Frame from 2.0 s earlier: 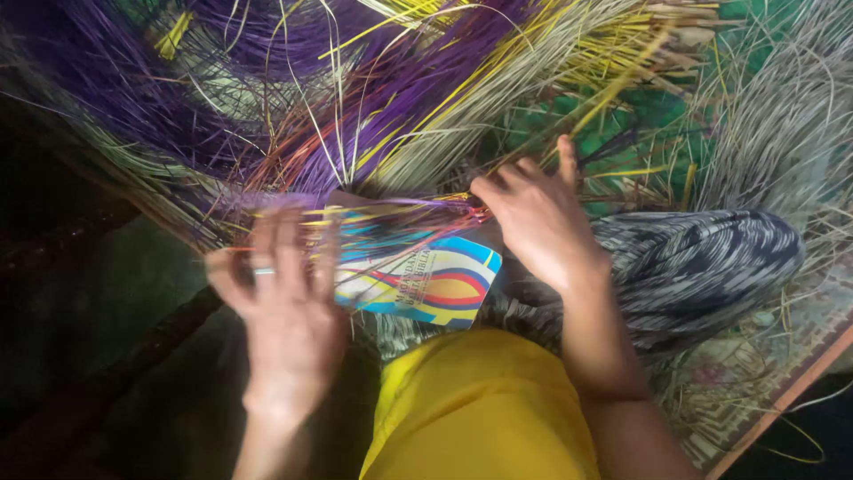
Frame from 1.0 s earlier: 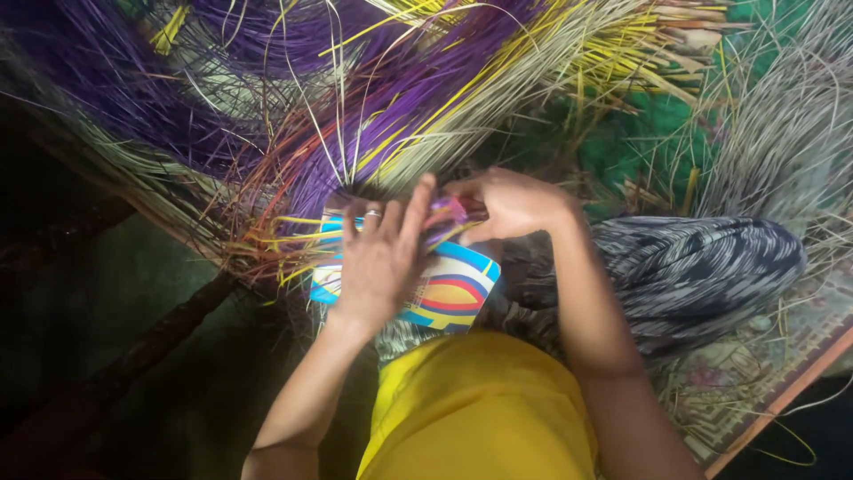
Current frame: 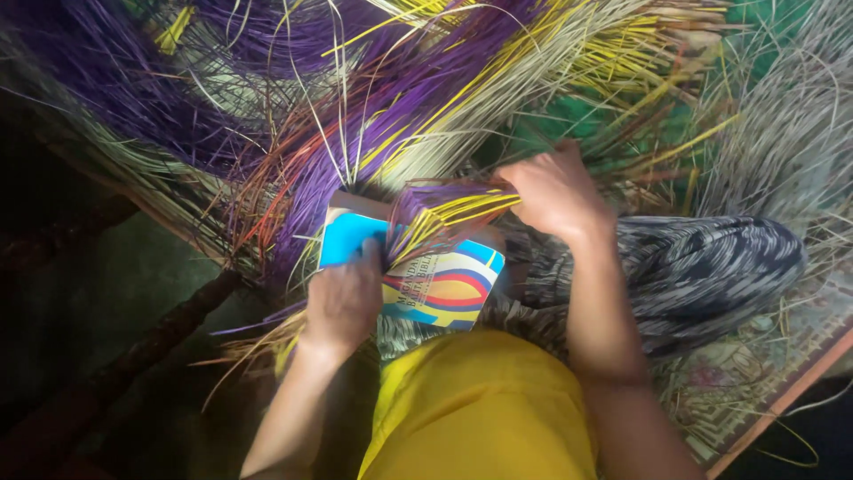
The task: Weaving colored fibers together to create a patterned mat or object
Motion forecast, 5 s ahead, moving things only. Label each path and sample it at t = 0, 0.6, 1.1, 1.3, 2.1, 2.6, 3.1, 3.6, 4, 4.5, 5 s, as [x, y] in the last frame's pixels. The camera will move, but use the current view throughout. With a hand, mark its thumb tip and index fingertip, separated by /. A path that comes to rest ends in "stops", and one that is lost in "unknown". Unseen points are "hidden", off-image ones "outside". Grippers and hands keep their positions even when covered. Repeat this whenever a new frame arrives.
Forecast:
small woven piece with loose purple, yellow and orange fibers: [433, 211] [451, 206] [448, 215] [445, 219] [438, 212] [438, 213] [439, 211] [436, 216] [433, 213] stops
left hand: [366, 270]/[371, 258] [416, 209]/[399, 172] [417, 208]/[407, 192] [414, 210]/[405, 193] [413, 200]/[402, 192] [425, 195]/[418, 193] [413, 200]/[412, 192] stops
right hand: [516, 207]/[510, 197] [508, 209]/[489, 191] [501, 207]/[472, 179] [498, 223]/[469, 180] [445, 190]/[425, 184] [437, 198]/[424, 192] [456, 196]/[433, 172] [480, 207]/[446, 219] [477, 209]/[435, 218] [476, 207]/[430, 215] [475, 205]/[428, 210]

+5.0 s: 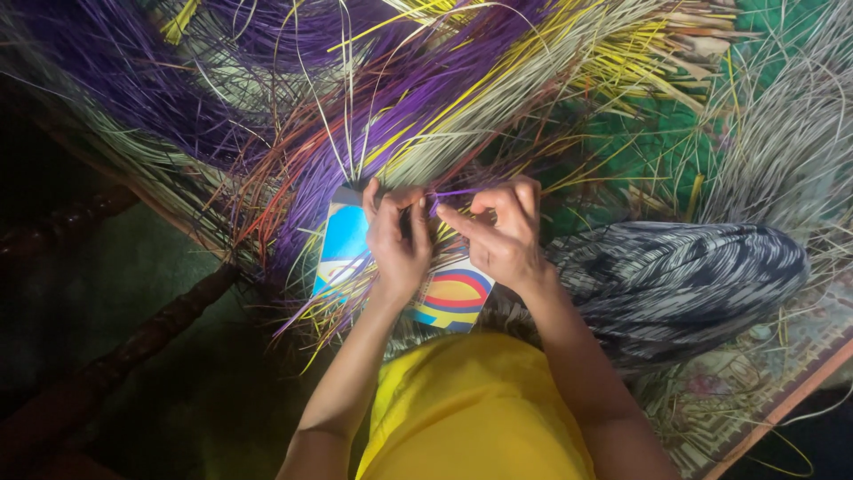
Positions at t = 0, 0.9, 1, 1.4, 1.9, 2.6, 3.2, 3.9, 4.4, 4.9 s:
small woven piece with loose purple, yellow and orange fibers: [437, 213] [438, 226] [441, 221] [453, 216] [439, 219] [426, 215] [427, 214] [462, 227] [453, 203] [471, 204]
single purple fiber strand: hidden hidden hidden hidden [446, 167] [407, 210] [433, 201] [461, 215] [469, 194] [479, 215]
left hand: [419, 198]/[419, 198] [383, 111]/[391, 107] [421, 94]/[432, 87] [439, 83]/[430, 75] [448, 175]/[441, 173] [183, 182]/[185, 177] [409, 196]/[412, 200] [439, 222]/[454, 207] [452, 184]/[452, 184] [475, 200]/[472, 205]
right hand: [482, 210]/[435, 214] [472, 209]/[439, 210] [481, 203]/[442, 199] [496, 186]/[466, 181] [452, 170]/[445, 155] [642, 226]/[629, 243] [458, 199]/[449, 199] [494, 229]/[492, 228] [505, 215]/[501, 193] [490, 219]/[470, 226]

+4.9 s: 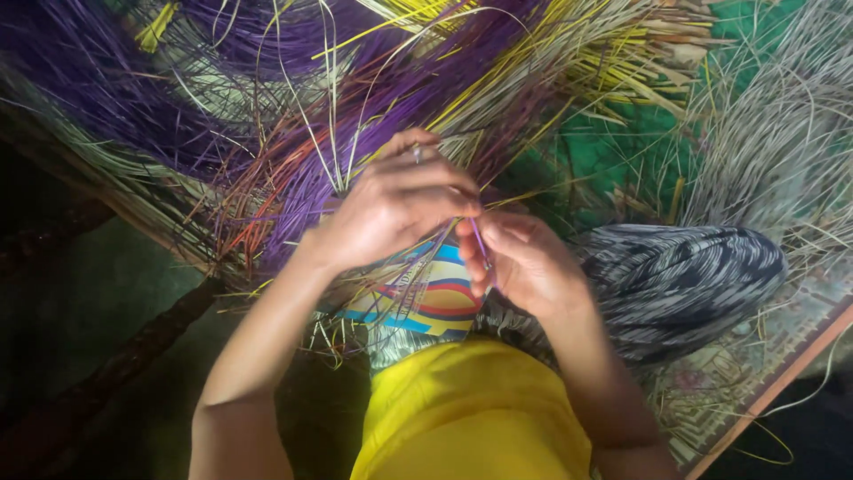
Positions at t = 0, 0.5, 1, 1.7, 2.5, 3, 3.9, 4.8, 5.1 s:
small woven piece with loose purple, yellow and orange fibers: [467, 216] [442, 208] [434, 207] [473, 214] [485, 212] [480, 212] [474, 211] [466, 207] [465, 208]
single purple fiber strand: [475, 227] [427, 188] [441, 201] hidden hidden hidden hidden hidden hidden
left hand: [472, 213]/[469, 218] [350, 156]/[387, 121] [430, 187]/[437, 185] [477, 203]/[490, 196] [492, 194]/[504, 195] [497, 188]/[498, 201] [481, 180]/[486, 191] [474, 197]/[484, 190] [478, 199]/[487, 192]
right hand: [484, 229]/[465, 236] [476, 214]/[473, 209] [463, 217]/[458, 208] [495, 223]/[492, 200] [505, 208]/[510, 191] [511, 205]/[492, 203] [497, 202]/[481, 205] [456, 229]/[463, 204] [462, 241]/[460, 249]

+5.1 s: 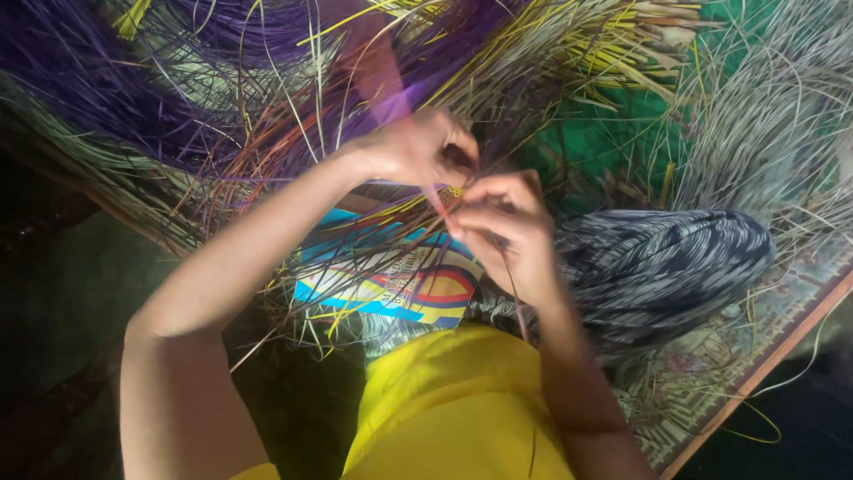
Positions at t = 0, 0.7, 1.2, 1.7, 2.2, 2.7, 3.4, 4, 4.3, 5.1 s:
small woven piece with loose purple, yellow and orange fibers: [456, 193] [459, 194] [465, 196] [467, 190] [458, 191] [461, 186] [475, 192] stops
right hand: [453, 225]/[451, 233] [480, 184]/[478, 179] [497, 204]/[522, 176] [490, 184]/[493, 160] [493, 189]/[458, 191] [478, 204]/[457, 185] [478, 206]/[477, 196] [475, 188]/[488, 177] [490, 182]/[483, 179] [490, 180]/[492, 166]

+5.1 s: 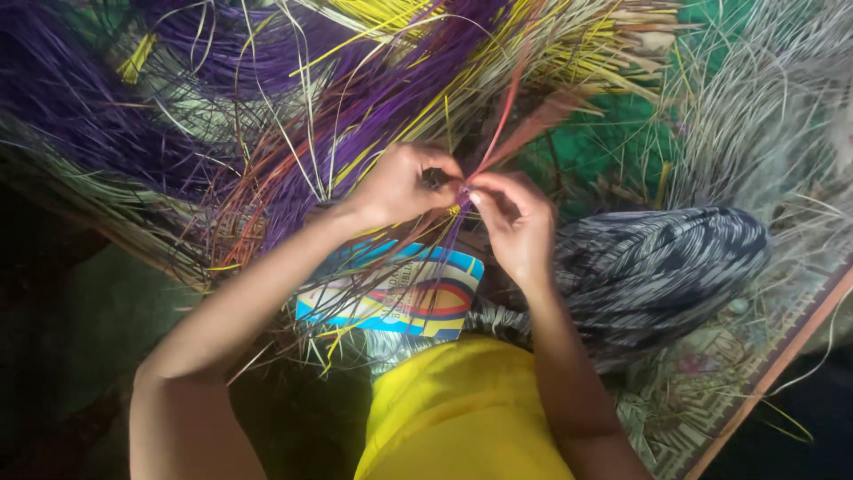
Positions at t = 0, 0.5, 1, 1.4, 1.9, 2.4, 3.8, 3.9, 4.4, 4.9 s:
small woven piece with loose purple, yellow and orange fibers: [460, 200] [457, 200] [457, 202] [454, 201] [463, 197] [459, 203] [451, 191] stops
left hand: [456, 191]/[463, 183] [459, 197]/[467, 188] [464, 188]/[467, 179] [455, 184]/[470, 186] [458, 198]/[469, 189] [457, 184]/[466, 181] [457, 175]/[463, 176] [458, 169]/[462, 168] [459, 161]/[457, 168] [463, 177]/[462, 173]
right hand: [472, 193]/[472, 179] [478, 190]/[457, 191] [471, 198]/[472, 190] [455, 205]/[463, 199] [481, 177]/[488, 169] [467, 198]/[466, 186] [445, 196]/[468, 169] [450, 191]/[467, 178] [455, 183]/[444, 185] [463, 185]/[456, 180]

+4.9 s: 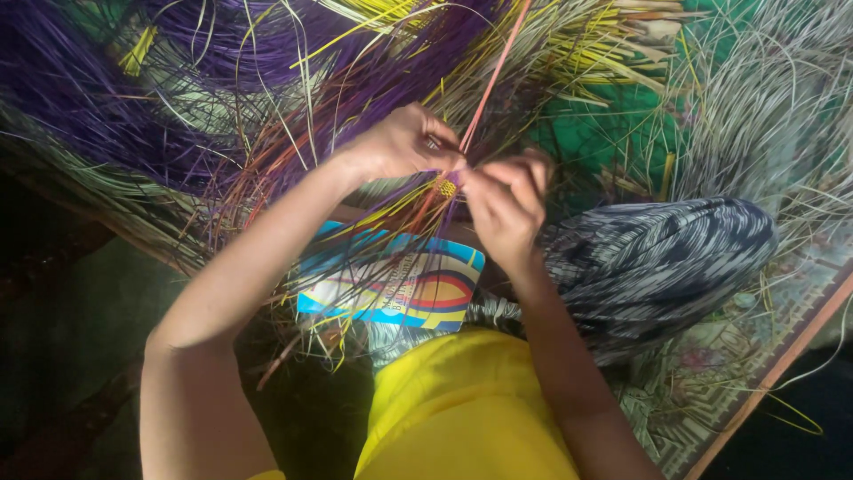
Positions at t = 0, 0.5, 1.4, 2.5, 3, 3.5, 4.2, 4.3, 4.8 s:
small woven piece with loose purple, yellow and orange fibers: [449, 183] [466, 193] [461, 190] [470, 192] [457, 189] [456, 187] [467, 187] stops
left hand: [466, 169]/[465, 164] [468, 195]/[475, 189] [463, 181]/[475, 174] [465, 186]/[482, 151] [444, 164]/[452, 163] [444, 153]/[459, 153] [464, 181]/[466, 165] [470, 186]/[469, 171] [462, 178]/[451, 162]
right hand: [465, 175]/[458, 170] [489, 140]/[492, 129] [476, 186]/[487, 158] [498, 190]/[504, 156] [466, 193]/[475, 185] [476, 181]/[480, 178] [481, 183]/[486, 184] [480, 184]/[487, 184] [483, 194]/[502, 185]

